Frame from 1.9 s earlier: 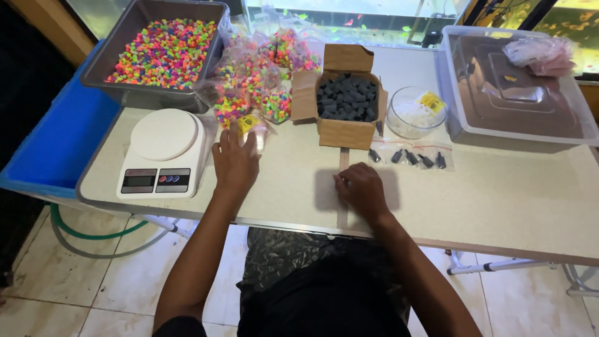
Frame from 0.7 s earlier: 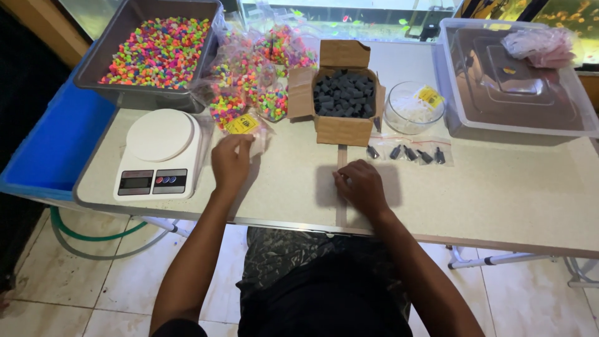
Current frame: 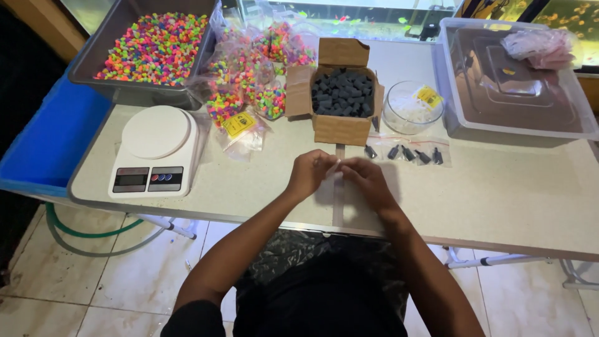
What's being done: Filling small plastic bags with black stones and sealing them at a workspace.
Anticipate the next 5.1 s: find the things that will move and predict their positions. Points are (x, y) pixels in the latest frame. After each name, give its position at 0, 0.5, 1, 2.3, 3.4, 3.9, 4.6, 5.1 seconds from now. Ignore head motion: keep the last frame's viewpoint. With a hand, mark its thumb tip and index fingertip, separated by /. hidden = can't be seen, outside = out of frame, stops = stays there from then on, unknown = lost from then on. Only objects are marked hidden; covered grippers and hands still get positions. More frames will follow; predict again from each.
small clear zip bag: (337, 167) (334, 171) (344, 166) (332, 167) (322, 154) stops
black air stone in clear bag: (371, 152) (371, 152) (371, 152) hidden (367, 154) (326, 169) (337, 164) (368, 156)
left hand: (335, 157)/(333, 165) (329, 159)/(334, 161) (309, 147)/(312, 149) (331, 159)/(336, 163) (319, 149)/(320, 153) stops
right hand: (342, 166)/(337, 165) (342, 175)/(341, 155) (342, 168)/(346, 159) (353, 157)/(362, 146) (370, 155)/(369, 152) (333, 180)/(328, 174) (339, 172)/(337, 170) (371, 161)/(369, 160)

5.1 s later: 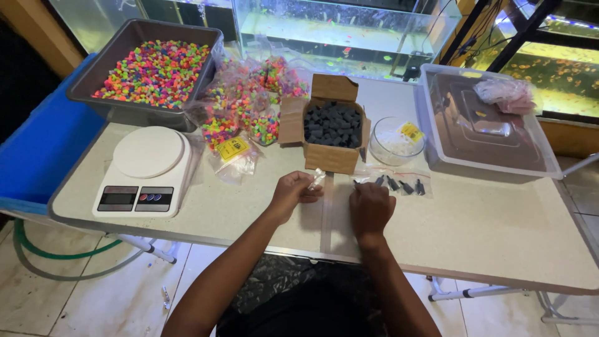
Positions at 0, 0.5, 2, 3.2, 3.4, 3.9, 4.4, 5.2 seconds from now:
small clear zip bag: (317, 179) (322, 181) (324, 184) (326, 199) stops
left hand: (314, 177)/(314, 180) (317, 182)/(318, 184) (321, 184)/(321, 186) (327, 193)/(325, 190) (327, 200)/(326, 195) (330, 203)/(324, 200) (328, 197)/(327, 192) (327, 194)/(324, 194)
right hand: (360, 189)/(358, 188) (356, 183)/(359, 178) (357, 189)/(355, 180) (324, 201)/(323, 194) (323, 205)/(326, 202) (329, 203)/(327, 204) (330, 197)/(334, 203) (331, 197)/(336, 207)

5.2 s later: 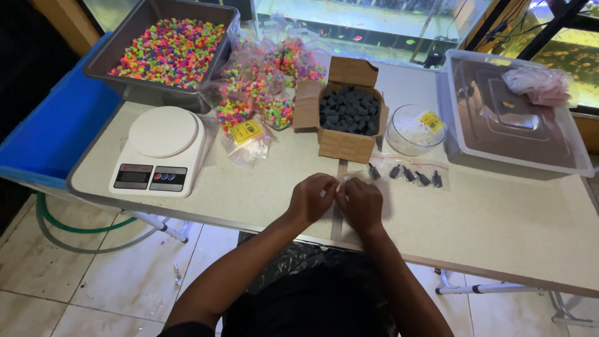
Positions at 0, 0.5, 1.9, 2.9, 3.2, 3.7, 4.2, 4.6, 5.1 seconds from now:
small clear zip bag: (337, 188) (340, 187) (337, 201) stops
left hand: (338, 183)/(335, 183) (340, 186)/(338, 183) (346, 214)/(352, 185) (346, 210)/(347, 179) stops
right hand: (342, 186)/(347, 197) (343, 189)/(347, 194) (352, 200)/(348, 207) (347, 189)/(343, 190) (345, 189)/(348, 183) (345, 192)/(354, 187) (344, 191)/(350, 187) (343, 195)/(348, 190) (345, 195)/(341, 190)

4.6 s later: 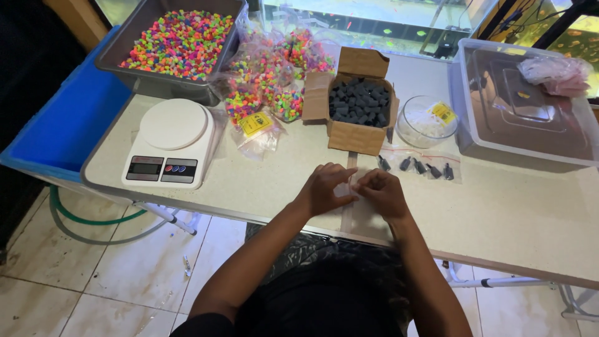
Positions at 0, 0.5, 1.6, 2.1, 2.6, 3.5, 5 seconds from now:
left hand: (356, 197)/(358, 169) (358, 198)/(358, 171) (357, 198)/(360, 172) (356, 199)/(361, 175) (356, 201)/(354, 176) (358, 193)/(356, 168) (356, 181)/(348, 181)
right hand: (353, 186)/(358, 181) (355, 186)/(352, 181) (352, 186)/(355, 181) (352, 186)/(358, 180) (353, 185)/(362, 182) (354, 183)/(366, 183) (356, 179)/(373, 192)

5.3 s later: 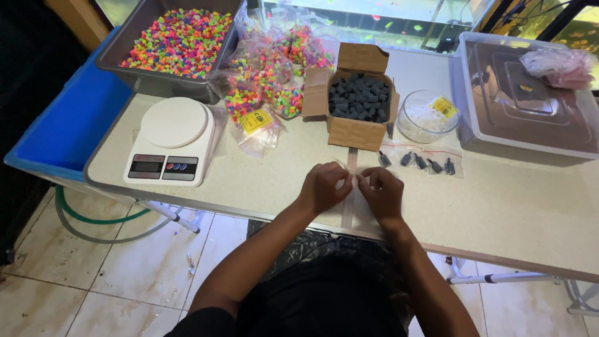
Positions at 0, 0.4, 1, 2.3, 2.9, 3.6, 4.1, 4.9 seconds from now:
left hand: (352, 176)/(344, 181) (352, 181)/(344, 186) (351, 177)/(342, 184) (361, 192)/(356, 158) (358, 190)/(357, 163) (360, 187)/(355, 162) (359, 187)/(354, 165) (358, 190)/(353, 168)
right hand: (359, 174)/(373, 186) (364, 173)/(370, 182) (353, 179)/(348, 180) (366, 181)/(350, 176) (353, 175)/(352, 179) (355, 173)/(352, 177) (366, 163)/(359, 170) (373, 106)/(370, 94)

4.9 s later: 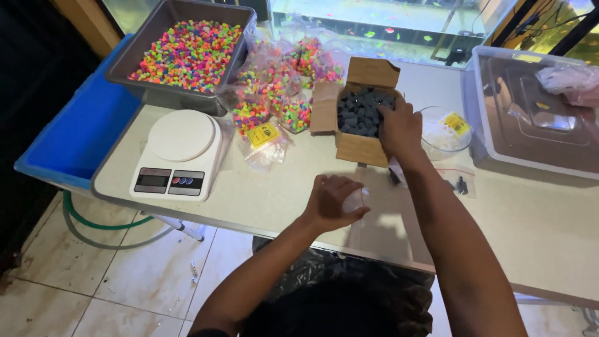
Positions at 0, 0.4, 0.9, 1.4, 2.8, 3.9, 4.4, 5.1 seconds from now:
black air stone: hidden (397, 123) (394, 180) (384, 188) (355, 204) (350, 199) (354, 201) (359, 214)
left hand: (367, 210)/(362, 187) (367, 207)/(361, 184) (366, 205)/(361, 182) (368, 208)/(362, 186) (371, 212)/(365, 195) (359, 207)/(365, 179) (366, 212)/(367, 186) (366, 202)/(363, 202)
right hand: (383, 123)/(380, 110) (389, 128)/(397, 119) (392, 185)/(397, 171) (388, 191)/(388, 186) (367, 205)/(363, 199) (371, 199)/(379, 188) (365, 201)/(371, 198) (366, 200)/(369, 200)

